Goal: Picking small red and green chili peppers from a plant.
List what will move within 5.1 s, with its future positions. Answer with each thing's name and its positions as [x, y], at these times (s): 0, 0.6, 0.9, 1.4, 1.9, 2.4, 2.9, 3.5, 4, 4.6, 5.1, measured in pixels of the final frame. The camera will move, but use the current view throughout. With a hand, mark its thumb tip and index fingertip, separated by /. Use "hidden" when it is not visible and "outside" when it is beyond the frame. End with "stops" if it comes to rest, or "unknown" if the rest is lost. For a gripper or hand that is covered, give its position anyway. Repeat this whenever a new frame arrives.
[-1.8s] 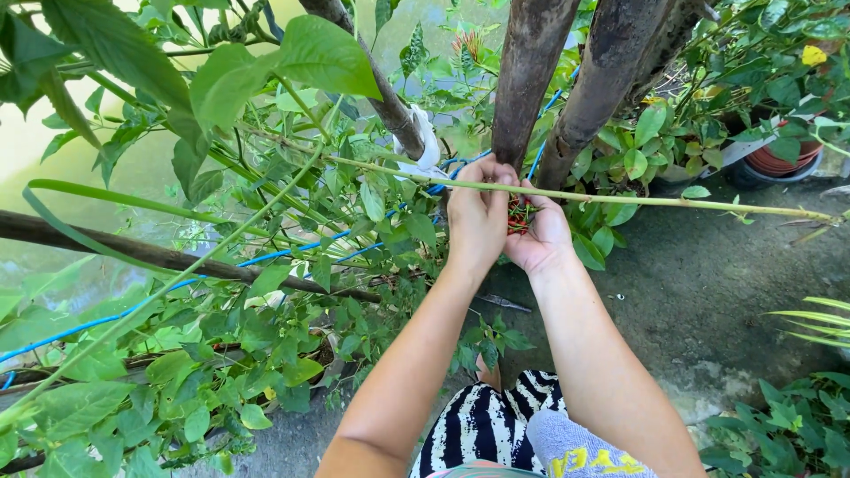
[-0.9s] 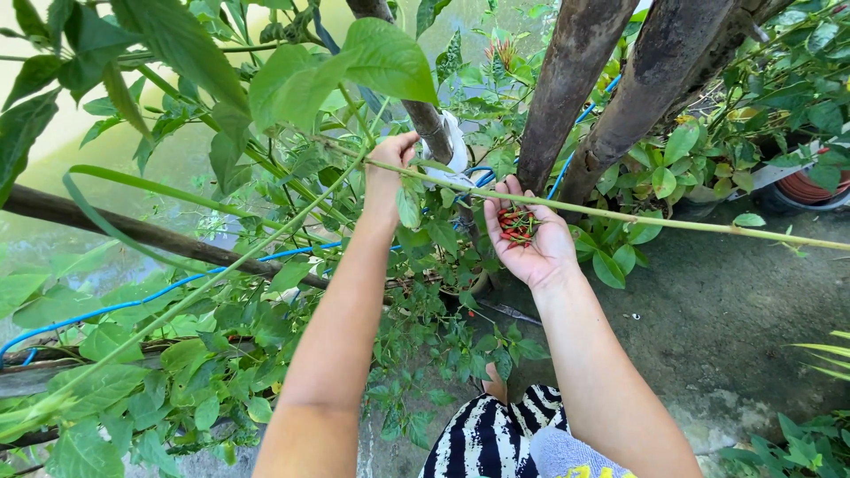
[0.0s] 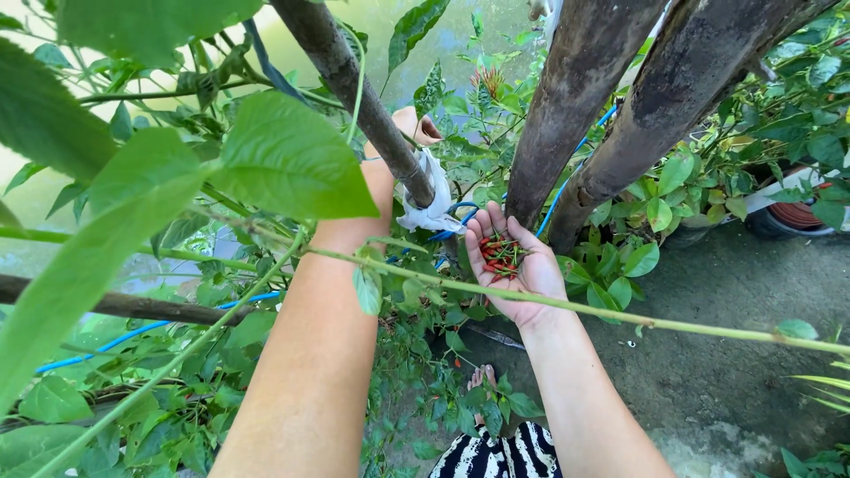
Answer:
bunch of red and green chili peppers: [501, 256] [499, 253] [500, 251] [497, 253] [496, 255] [498, 258] [500, 262] [483, 277] [524, 311] [557, 307] [560, 286]
left hand: [439, 140]/[431, 135] [442, 145]/[441, 137] [438, 146]/[440, 136] [438, 144]/[440, 136] [437, 150]/[438, 145] [432, 149]/[434, 144] [429, 134]/[427, 134] [368, 205]/[373, 206] [542, 337]/[539, 319] [484, 191]/[496, 177] [519, 120]/[518, 117]
right hand: [511, 216]/[494, 208] [510, 215]/[494, 205] [512, 213]/[496, 203] [509, 214]/[493, 204] [508, 216]/[491, 207] [509, 218]/[491, 209] [512, 224]/[495, 212] [495, 240]/[475, 228] [532, 265]/[508, 254] [578, 265]/[557, 248] [584, 247]/[568, 231]

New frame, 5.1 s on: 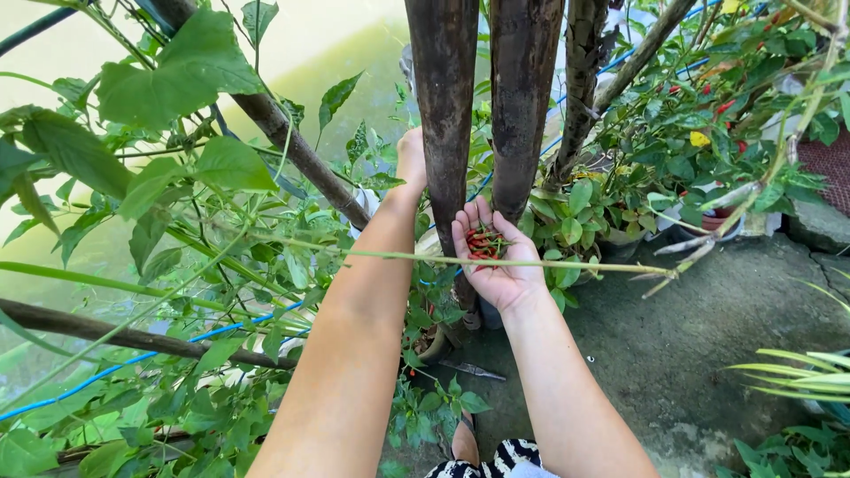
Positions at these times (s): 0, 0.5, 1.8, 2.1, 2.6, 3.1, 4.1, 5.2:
bunch of red and green chili peppers: [485, 246] [485, 249] [484, 259] [482, 264] [491, 262] [510, 267] [564, 320] [667, 348]
left hand: [442, 133]/[443, 132] [453, 114]/[454, 103] [427, 178]/[436, 173] [435, 126]/[446, 124] [427, 118]/[441, 117] [416, 208]/[415, 205] [589, 342]/[547, 322] [583, 346]/[597, 315]
right hand: [497, 212]/[481, 201] [496, 216]/[480, 206] [494, 226]/[477, 217] [492, 230]/[475, 219] [501, 230]/[485, 220] [516, 235]/[502, 224] [561, 285]/[541, 284] [661, 305]/[636, 301]

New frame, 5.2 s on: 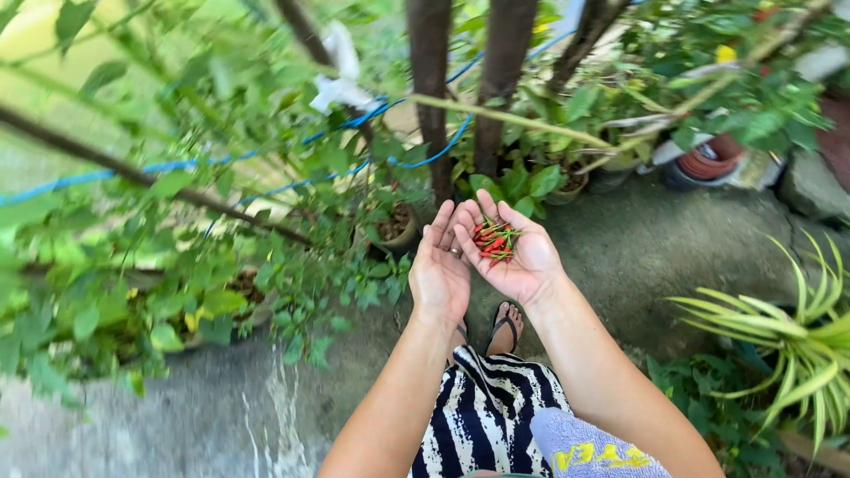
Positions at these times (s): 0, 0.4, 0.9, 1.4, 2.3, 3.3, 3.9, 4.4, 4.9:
bunch of red and green chili peppers: [495, 240] [583, 226] [741, 216] outside outside outside outside outside outside
left hand: [424, 226]/[450, 203] [520, 197]/[546, 182] [680, 175]/[708, 164] [818, 130]/[840, 118] outside outside outside outside outside
right hand: [503, 201]/[481, 192] [600, 192]/[583, 175] [770, 186]/[754, 161] outside outside outside outside outside outside

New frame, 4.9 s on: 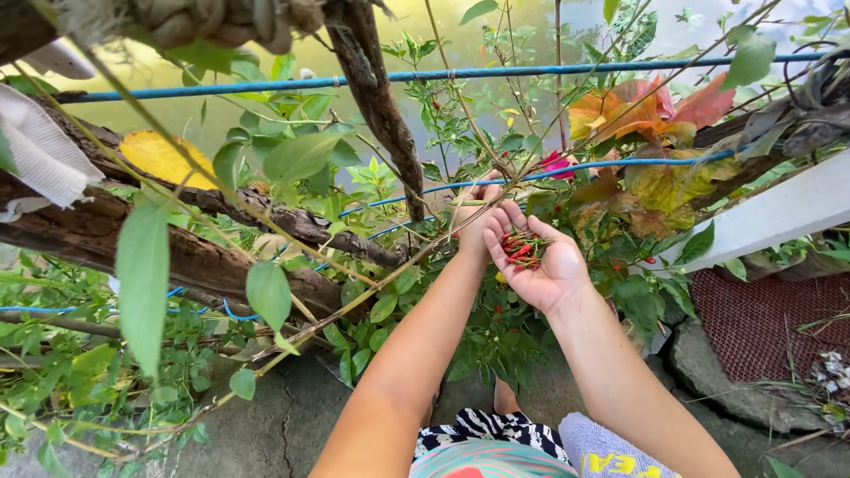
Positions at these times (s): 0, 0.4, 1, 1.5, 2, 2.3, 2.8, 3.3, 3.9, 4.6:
bunch of red and green chili peppers: [522, 250] [526, 259] [531, 267] [535, 261] [531, 263] [534, 263] [535, 268] [533, 269] [530, 259] [528, 256]
left hand: [496, 184]/[495, 173] [498, 175]/[497, 165] [496, 170]/[488, 161] [485, 181]/[480, 170] [490, 185]/[479, 176] [489, 181]/[479, 175] [490, 185]/[484, 184] [491, 188]/[479, 188] [486, 181]/[472, 184] [481, 182]/[470, 186]
right hand: [531, 217]/[508, 205] [534, 227]/[512, 214] [540, 234]/[518, 221] [543, 229]/[521, 216] [541, 231]/[519, 217] [542, 231]/[520, 218] [544, 236]/[522, 224] [540, 235]/[519, 224] [537, 227]/[516, 215] [532, 222]/[508, 214]

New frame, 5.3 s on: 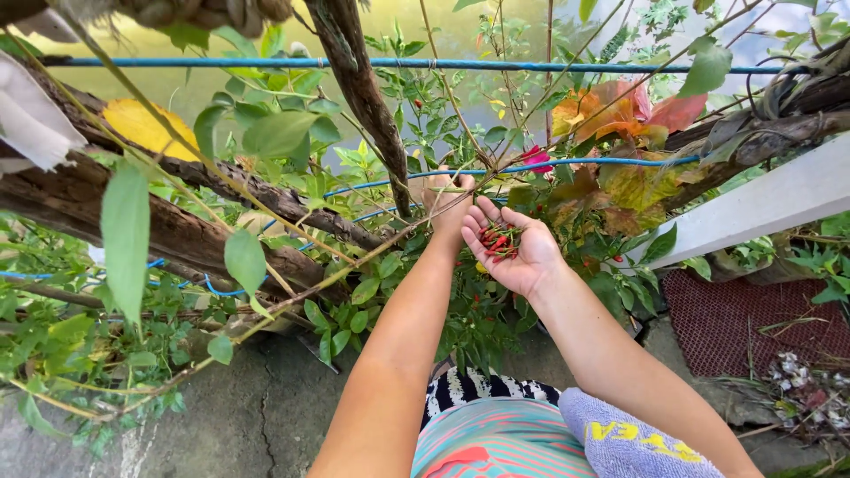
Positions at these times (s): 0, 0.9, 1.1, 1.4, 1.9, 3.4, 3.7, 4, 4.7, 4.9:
bunch of red and green chili peppers: [499, 240] [498, 260] [493, 261] [478, 273] [462, 280] [566, 271] [566, 276] [562, 276] stops
left hand: [464, 175]/[455, 179] [463, 196]/[462, 195] [461, 227]/[462, 222] [470, 262]/[467, 253] [430, 270]/[428, 263] [511, 210]/[522, 199] [533, 211]/[527, 205] [528, 208]/[525, 205] [531, 213]/[534, 210] [532, 211]/[532, 208]
right hand: [505, 208]/[483, 199] [507, 230]/[488, 217] [500, 233]/[481, 222] [483, 241]/[461, 232] [470, 250]/[449, 241] [580, 243]/[565, 227] [580, 248]/[564, 232] [575, 248]/[559, 233] stops

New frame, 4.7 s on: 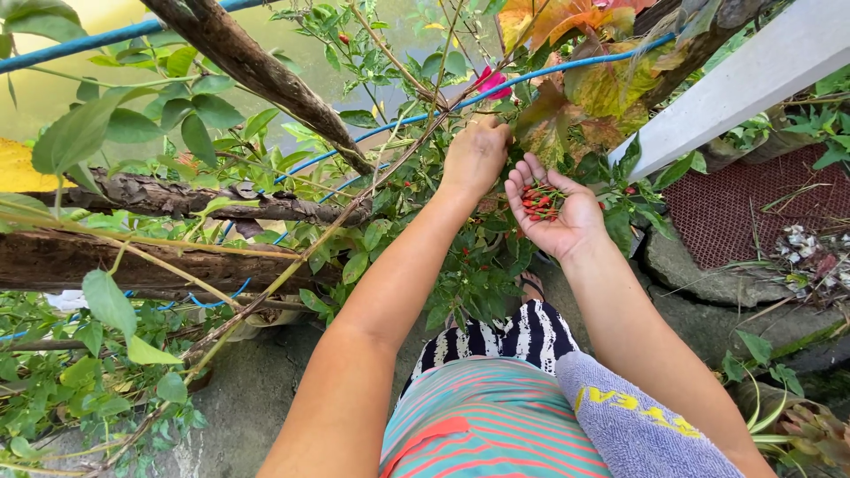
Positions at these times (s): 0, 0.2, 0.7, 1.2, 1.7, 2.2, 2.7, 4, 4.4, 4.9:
bunch of red and green chili peppers: [541, 202] [540, 200] [540, 202] [541, 202] [538, 202] [537, 201] [533, 206] [471, 237] [455, 234] [449, 231]
left hand: [501, 143]/[503, 139] [501, 140]/[501, 137] [500, 151]/[496, 138] [497, 148]/[494, 143] [492, 143]/[489, 144] [494, 155]/[492, 139] [483, 149]/[480, 145] [374, 209]/[372, 200] [400, 202]/[380, 185] [385, 202]/[380, 202]
right hand: [548, 168]/[529, 155] [548, 166]/[529, 154] [548, 165]/[527, 154] [548, 168]/[527, 157] [546, 168]/[525, 156] [543, 166]/[523, 155] [537, 172]/[517, 161] [469, 204]/[445, 199] [448, 203]/[425, 199] [441, 200]/[419, 198]

